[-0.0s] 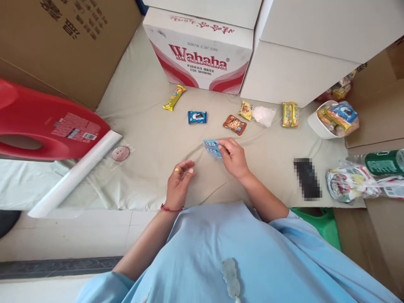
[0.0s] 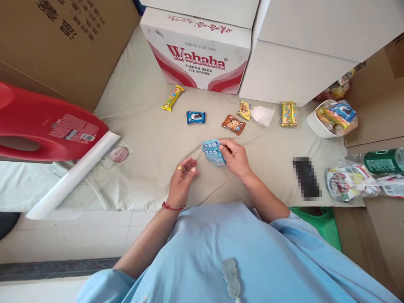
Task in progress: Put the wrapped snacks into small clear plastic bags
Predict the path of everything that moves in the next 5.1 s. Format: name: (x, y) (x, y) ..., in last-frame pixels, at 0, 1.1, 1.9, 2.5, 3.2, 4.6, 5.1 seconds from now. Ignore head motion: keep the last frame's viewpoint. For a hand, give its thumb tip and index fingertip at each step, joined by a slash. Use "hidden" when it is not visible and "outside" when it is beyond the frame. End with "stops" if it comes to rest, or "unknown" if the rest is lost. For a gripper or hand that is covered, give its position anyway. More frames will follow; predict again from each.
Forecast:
light blue snack packet: (213, 152) (272, 118) (271, 111) stops
clear plastic wrap piece: (263, 115) (263, 115) (246, 109) (234, 158) (213, 163) (239, 159) (238, 158)
folded clear plastic piece: hidden hidden hidden (238, 158) (243, 149) (251, 116) (251, 116)
left hand: (195, 168)/(194, 161) (186, 185)/(189, 176) (185, 185)/(189, 177) (224, 163)/(222, 161) (210, 167)/(202, 172) (231, 163)/(226, 164) (231, 161)/(224, 165)
right hand: (217, 147)/(212, 146) (279, 112)/(275, 110) (251, 113)/(250, 111) (236, 168)/(238, 161) (252, 146)/(252, 146) (244, 161)/(242, 162) (245, 162)/(246, 164)

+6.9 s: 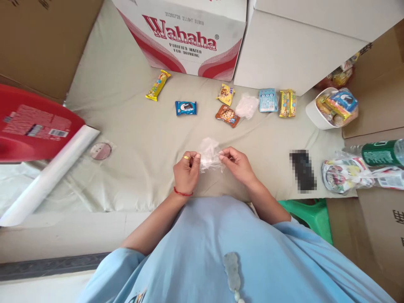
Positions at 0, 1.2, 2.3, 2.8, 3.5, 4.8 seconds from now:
clear plastic wrap piece: (210, 155) (209, 147) (208, 154) (213, 150) (215, 158) (217, 164)
left hand: (199, 155)/(200, 159) (177, 145)/(175, 152) (195, 151)/(190, 151) (175, 143)/(187, 145) (191, 146)/(188, 163) (191, 148)/(192, 151)
right hand: (218, 157)/(219, 158) (205, 172)/(205, 163) (222, 152)/(226, 154) (240, 149)/(243, 153) (245, 144)/(248, 148) (247, 146)/(247, 148)

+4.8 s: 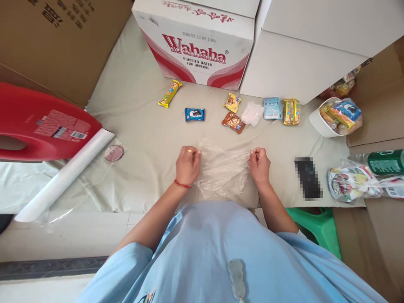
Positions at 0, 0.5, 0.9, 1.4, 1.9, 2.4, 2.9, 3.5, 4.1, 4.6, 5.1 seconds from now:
clear plastic wrap piece: (223, 168) (219, 158) (219, 161) (214, 159) (214, 158) (214, 159) (216, 160) (208, 164) stops
brown snack packet: (234, 123) (234, 123) (234, 123) (234, 123) (234, 123) (234, 123) (234, 123) (234, 123) (245, 111) (203, 154) (207, 159)
left hand: (199, 152)/(200, 155) (193, 143)/(179, 137) (199, 162)/(193, 166) (177, 166)/(174, 168) (190, 168)/(181, 176) (196, 173)/(179, 178) (189, 159)/(188, 159) (199, 157)/(199, 143) (200, 156)/(200, 143) (195, 154)/(196, 139) (195, 152)/(195, 139)
right hand: (252, 152)/(252, 154) (250, 140)/(249, 141) (250, 140)/(250, 141) (249, 142)/(248, 142) (248, 142)/(247, 142) (249, 142)/(248, 142) (247, 142)/(246, 143) (249, 140)/(246, 141) (250, 115)/(249, 112) (205, 151)/(208, 145) (208, 168)/(206, 156)

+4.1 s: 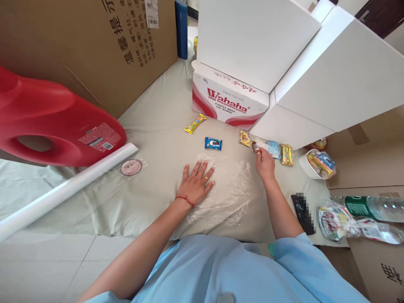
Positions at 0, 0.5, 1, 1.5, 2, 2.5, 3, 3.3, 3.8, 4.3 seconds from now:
clear plastic wrap piece: (221, 190) (221, 190) (221, 190) (221, 190) (221, 190) (221, 190) (213, 189) (218, 178) stops
brown snack packet: (256, 148) (218, 179) (221, 185) stops
long yellow snack bar: (195, 124) (195, 124) (195, 124) (192, 125) (221, 164) (215, 176) (223, 175) stops
left hand: (213, 181)/(213, 168) (209, 178)/(211, 165) (210, 176)/(209, 164) (208, 176)/(210, 164) (208, 175)/(209, 163) (206, 174)/(207, 162) (178, 211)/(190, 203) (191, 190)/(192, 191) (188, 188)/(192, 184) (204, 189)/(203, 191)
right hand: (260, 152)/(257, 148) (221, 177)/(222, 171) (219, 193)/(218, 181) (198, 123)/(191, 121) (222, 166)/(218, 161) (214, 190)/(213, 173) (238, 217)/(232, 213) (246, 198)/(240, 198) (239, 171)/(234, 171) (225, 178)/(223, 175)

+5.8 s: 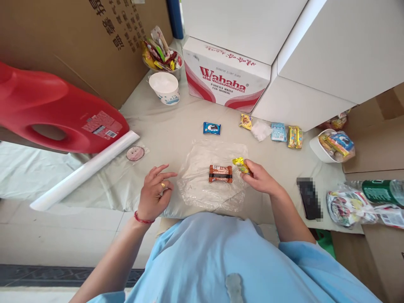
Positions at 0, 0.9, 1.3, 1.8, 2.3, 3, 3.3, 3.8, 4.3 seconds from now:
brown snack packet: (220, 173) (235, 199) (262, 185) (265, 182) (220, 173) (218, 173) (221, 174) (218, 174) (221, 175)
long yellow snack bar: (242, 165) (239, 200) (266, 185) (271, 183) (223, 173) (213, 162) (215, 165) stops
left hand: (170, 188)/(173, 194) (202, 167)/(201, 156) (189, 180)/(187, 181) (216, 170)/(217, 158) (208, 173)/(209, 160) (208, 172)/(205, 157) stops
right hand: (241, 174)/(243, 175) (240, 210)/(232, 191) (269, 193)/(258, 181) (268, 190)/(262, 180) (225, 179)/(218, 170) (211, 170)/(209, 157) (215, 184)/(213, 162) (214, 177)/(216, 159) (219, 184)/(217, 162)

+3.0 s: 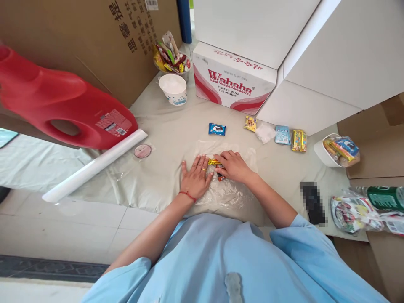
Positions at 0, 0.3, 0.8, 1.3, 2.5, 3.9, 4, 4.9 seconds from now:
clear plastic wrap piece: (224, 178) (224, 178) (224, 178) (224, 178) (223, 174) (224, 157) (223, 157) (220, 167)
left hand: (212, 172)/(210, 157) (212, 172)/(209, 157) (211, 171)/(209, 157) (211, 172)/(209, 157) (188, 197)/(203, 185) (207, 178)/(217, 171) (211, 174)/(223, 164) (208, 172)/(216, 170)
right hand: (215, 170)/(213, 157) (219, 184)/(217, 162) (218, 177)/(221, 159) (223, 184)/(222, 162) (243, 200)/(242, 188) (217, 169)/(213, 165) (220, 167)/(215, 167) (224, 176)/(214, 168)

